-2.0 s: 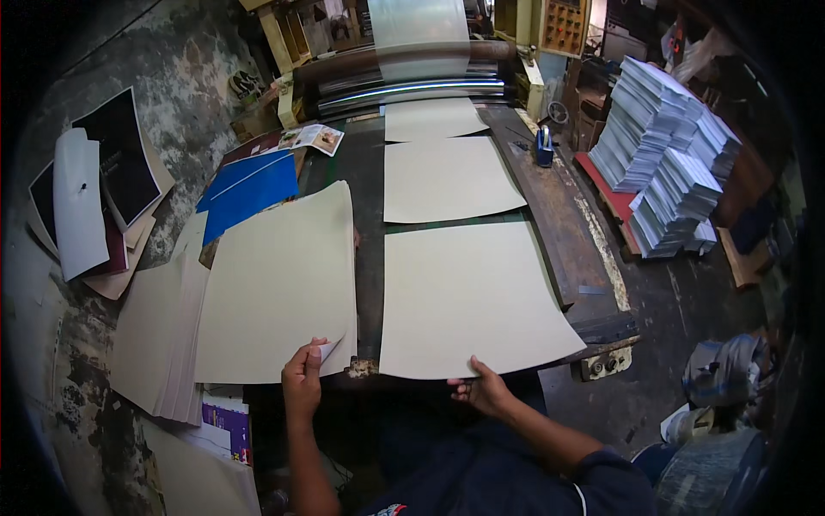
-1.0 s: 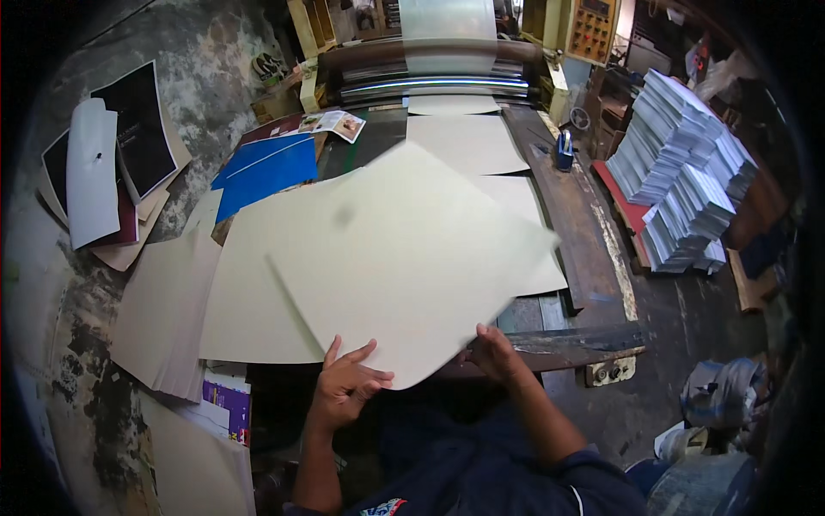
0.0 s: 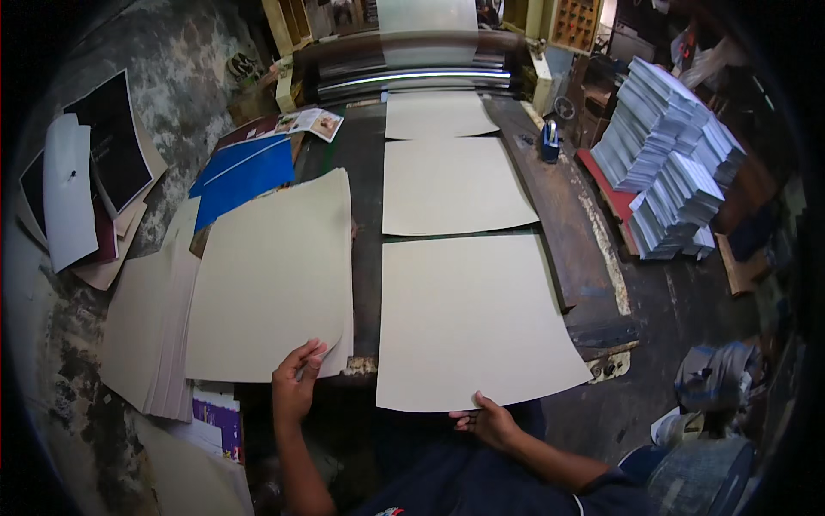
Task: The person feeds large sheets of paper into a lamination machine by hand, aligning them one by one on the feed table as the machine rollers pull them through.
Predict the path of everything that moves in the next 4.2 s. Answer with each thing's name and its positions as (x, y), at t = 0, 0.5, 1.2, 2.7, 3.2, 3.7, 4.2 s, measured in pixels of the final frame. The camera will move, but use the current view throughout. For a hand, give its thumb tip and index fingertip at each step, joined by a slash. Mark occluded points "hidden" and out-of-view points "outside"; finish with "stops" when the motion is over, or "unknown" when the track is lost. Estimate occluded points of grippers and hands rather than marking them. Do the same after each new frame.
large cream paper sheet: (470, 319) (470, 278) (410, 166) stops
large cream paper sheet: (273, 284) (269, 282) (440, 301) (458, 278) (418, 113) stops
large cream paper sheet: hidden hidden (258, 287) (262, 289) (363, 301) (456, 314) (460, 299)
large cream paper sheet: hidden hidden hidden hidden (224, 310) (266, 287) (279, 275)
left hand: (321, 359)/(320, 347) (272, 350)/(288, 344) (372, 406)/(364, 386) (279, 348)/(293, 345) (376, 412)/(374, 402) (326, 354)/(301, 340) (302, 330)/(294, 327)
right hand: (478, 391)/(457, 401) (473, 357)/(463, 351) (481, 359)/(472, 355) (490, 337)/(464, 346) (495, 344)/(470, 346) (492, 384)/(486, 394) (486, 384)/(473, 395)

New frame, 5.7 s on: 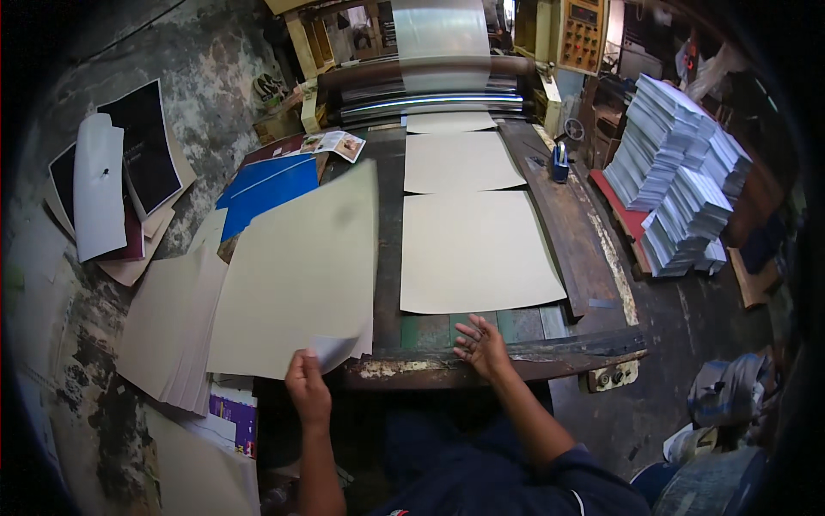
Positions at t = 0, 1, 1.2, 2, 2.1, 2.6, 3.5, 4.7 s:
large cream paper sheet: (299, 277) (492, 327) (485, 312) (461, 119) stops
large cream paper sheet: hidden (310, 279) (310, 277) (398, 278) (427, 295) (465, 320) (483, 313) (480, 182)
large cream paper sheet: hidden hidden hidden (267, 289) (267, 289) (306, 282) (307, 289) (329, 297)
left hand: (303, 351)/(313, 358) (343, 347)/(344, 354) (351, 356)/(346, 354) (397, 390)/(395, 388) (406, 399)/(399, 387) (341, 342)/(331, 335) (350, 356)/(340, 347) (325, 343)/(317, 359)
right hand: (484, 317)/(474, 317) (490, 401)/(477, 409) (490, 378)/(475, 387) (513, 343)/(489, 345) (507, 352)/(492, 352) (499, 398)/(487, 408) (500, 376)/(476, 386) (469, 413)/(464, 414)

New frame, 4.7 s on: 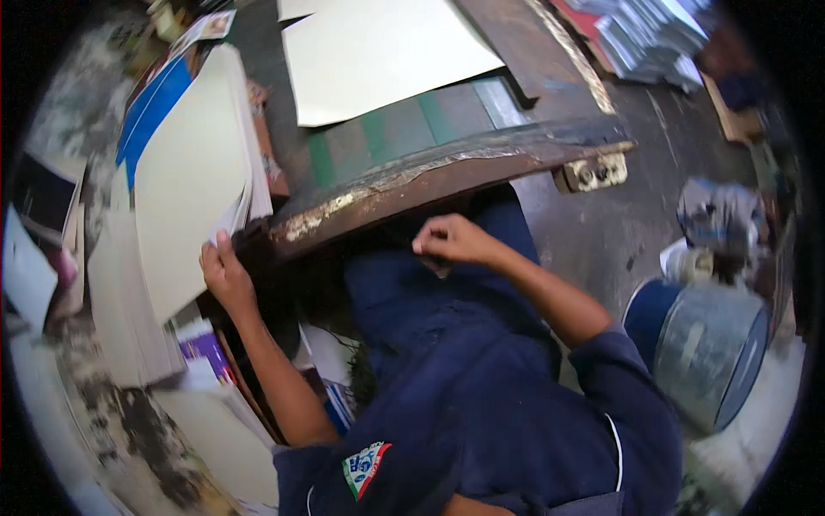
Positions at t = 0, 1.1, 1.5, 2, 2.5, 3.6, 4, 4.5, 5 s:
large cream paper sheet: (191, 181) (123, 194) (192, 63) (337, 27) outside hidden hidden hidden hidden
large cream paper sheet: hidden (221, 129) (221, 129) (169, 178) (150, 185) (375, 77) (359, 35) outside outside
large cream paper sheet: hidden hidden hidden hidden hidden (144, 179) (120, 185) (335, 90) (405, 146)
large cream paper sheet: hidden hidden hidden hidden hidden hidden hidden (143, 193) (172, 184)
left hand: (222, 230)/(228, 251) (192, 247)/(209, 239) (283, 241)/(253, 215) (246, 238)/(246, 226) (185, 252)/(202, 232) (225, 229)/(240, 229) (187, 245)/(209, 233) (264, 244)/(250, 215) (247, 238)/(241, 223)
right hand: (424, 243)/(421, 244) (428, 267)/(434, 262) (383, 147)/(381, 159) (400, 126)/(391, 139) (398, 69)/(380, 85) (425, 164)/(411, 179) (422, 114)/(404, 130) (423, 163)/(416, 164) (448, 242)/(435, 246)

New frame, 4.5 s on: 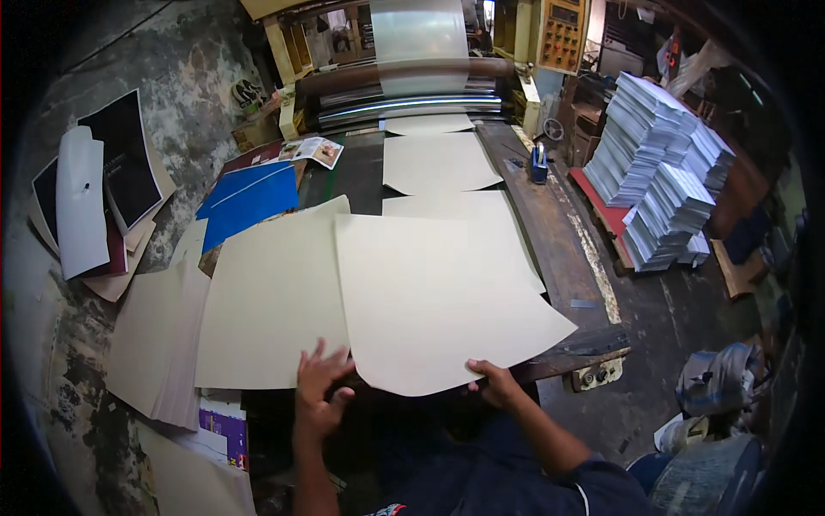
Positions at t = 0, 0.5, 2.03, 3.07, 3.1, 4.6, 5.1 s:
large cream paper sheet: (438, 303) (472, 354) (463, 264) (427, 164) stops
large cream paper sheet: (271, 299) (284, 301) (284, 300) (445, 307) (448, 315) (440, 161) (440, 161)
large cream paper sheet: hidden hidden hidden (280, 296) (280, 296) (398, 306) (458, 345)
large cream paper sheet: hidden hidden hidden hidden hidden (252, 308) (285, 301)
left hand: (362, 389)/(348, 363) (328, 373)/(323, 359) (318, 360)/(314, 355) (360, 381)/(349, 360) (352, 377)/(341, 357) (375, 407)/(367, 386) (341, 373)/(330, 356)
right hand: (471, 362)/(464, 360) (472, 421)/(459, 423) (417, 317)/(413, 289) (465, 368)/(457, 371) (466, 377)/(458, 380) (462, 354)/(452, 351) (470, 412)/(456, 420)

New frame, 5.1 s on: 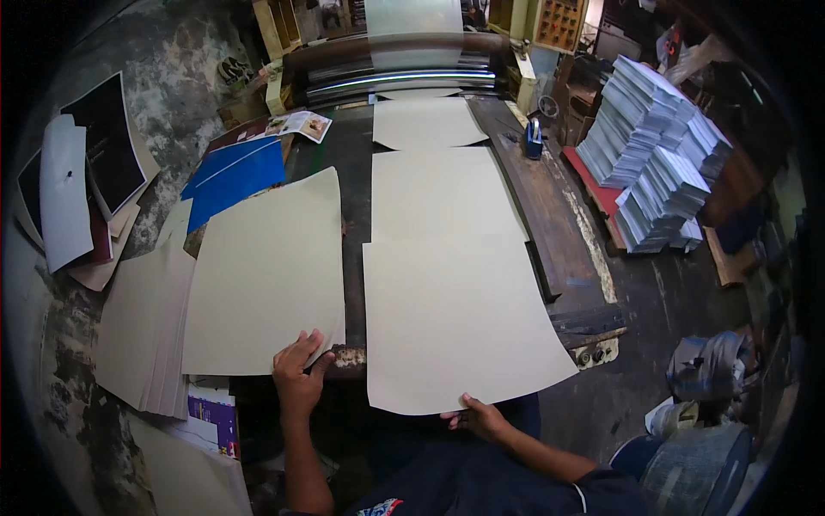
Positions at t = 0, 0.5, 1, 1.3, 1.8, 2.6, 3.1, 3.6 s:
large cream paper sheet: (458, 322) (462, 311) (467, 257) (443, 175) stops
large cream paper sheet: (268, 279) (263, 280) (257, 281) (257, 275) (409, 276) (466, 319) (455, 264) (505, 254)
large cream paper sheet: hidden hidden hidden hidden (225, 295) (273, 280) (262, 282) (351, 279)
right hand: (465, 392)/(450, 400) (466, 373)/(447, 384) (463, 318)/(439, 324) (457, 314)/(454, 310) (458, 330)/(446, 322) (470, 381)/(456, 387) (471, 321)/(452, 329) (478, 311)/(446, 306)

